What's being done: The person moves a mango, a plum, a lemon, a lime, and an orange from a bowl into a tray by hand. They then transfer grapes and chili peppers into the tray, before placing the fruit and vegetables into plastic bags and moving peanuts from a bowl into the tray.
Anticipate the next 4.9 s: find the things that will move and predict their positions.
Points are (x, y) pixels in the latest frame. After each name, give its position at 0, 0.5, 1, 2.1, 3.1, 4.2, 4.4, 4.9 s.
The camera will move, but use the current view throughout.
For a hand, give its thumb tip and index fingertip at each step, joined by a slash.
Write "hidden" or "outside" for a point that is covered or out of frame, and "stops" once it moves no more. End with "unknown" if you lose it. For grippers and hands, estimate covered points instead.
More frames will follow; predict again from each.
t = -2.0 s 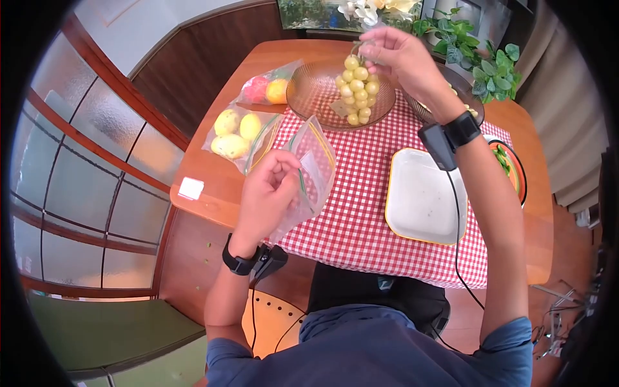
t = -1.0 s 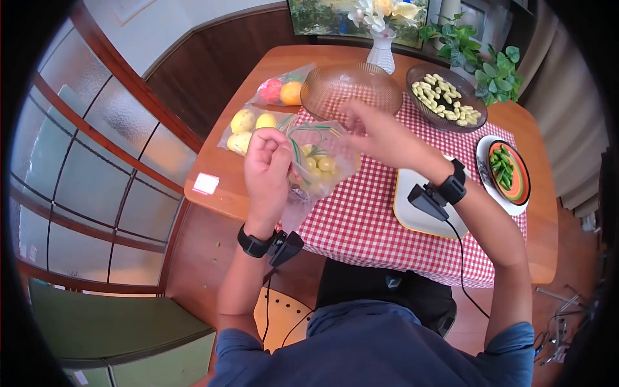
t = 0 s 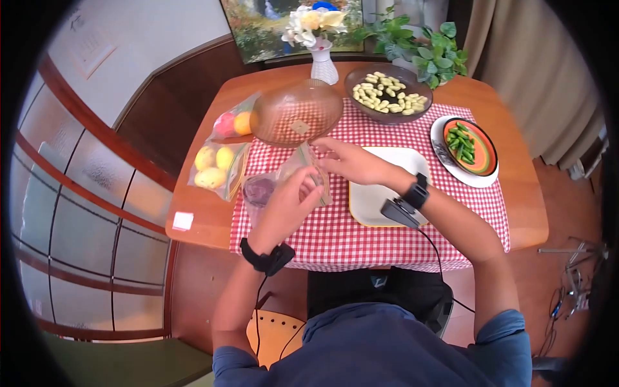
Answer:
handful of peanuts: hidden hidden hidden hidden (377, 97) (381, 98) (387, 87) (383, 155)
left hand: (319, 189)/(317, 176) (331, 210)/(332, 196) (347, 176)/(361, 171) (347, 164)/(354, 166) stops
right hand: (320, 159)/(316, 150) (447, 189)/(439, 187) (466, 201)/(460, 199) (458, 179)/(452, 173) (365, 100)/(369, 98) (374, 101)/(376, 101) (381, 92)/(381, 90) (378, 164)/(379, 163)

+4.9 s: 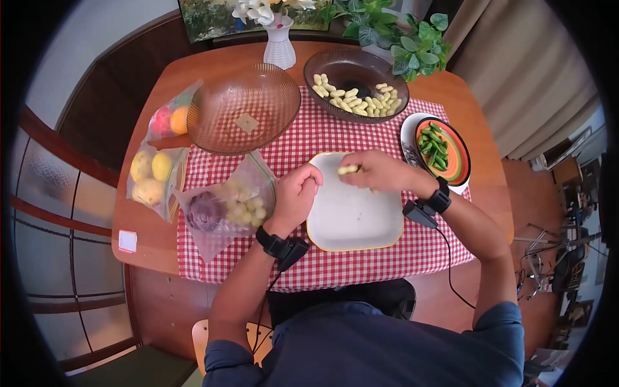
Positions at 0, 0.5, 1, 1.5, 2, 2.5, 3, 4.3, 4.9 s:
handful of peanuts: (350, 170) (352, 201) (352, 201) (352, 201) (352, 201) (352, 201) hidden hidden hidden
handful of peanuts: hidden hidden (363, 106) (355, 108) (355, 79) (350, 175) hidden hidden hidden
handful of peanuts: hidden hidden hidden (330, 91) (330, 91) (330, 91) (330, 91) (339, 98) (342, 175)
right hand: (343, 182)/(343, 177) (356, 103)/(351, 107) (351, 97)/(352, 97) (345, 109)/(345, 107) (352, 82)/(355, 82) (348, 181)/(341, 167) (316, 73)/(317, 65) (330, 103)/(336, 107) (334, 186)/(329, 179)

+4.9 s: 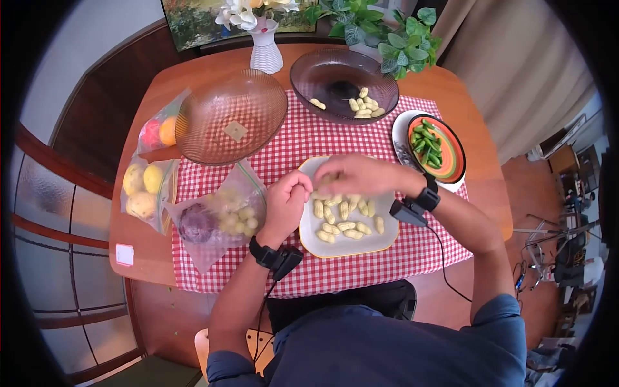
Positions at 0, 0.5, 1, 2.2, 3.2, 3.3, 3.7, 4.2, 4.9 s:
handful of peanuts: (366, 105) (360, 108) (347, 105) hidden hidden hidden hidden hidden hidden
single peanut in shell: (317, 104) (317, 104) (317, 104) (317, 104) (317, 104) (317, 104) (317, 104) (317, 104) (290, 129)
single peanut in shell: hidden hidden hidden (315, 99) (359, 102) (358, 104) (349, 83) (308, 152) (300, 152)
right hand: (324, 193)/(320, 185) (341, 98)/(345, 98) (336, 106)/(340, 109) (320, 108)/(315, 100) (348, 89)/(346, 74) (353, 107)/(350, 90) (342, 79)/(332, 73) (312, 157)/(305, 150) (293, 136)/(294, 126)

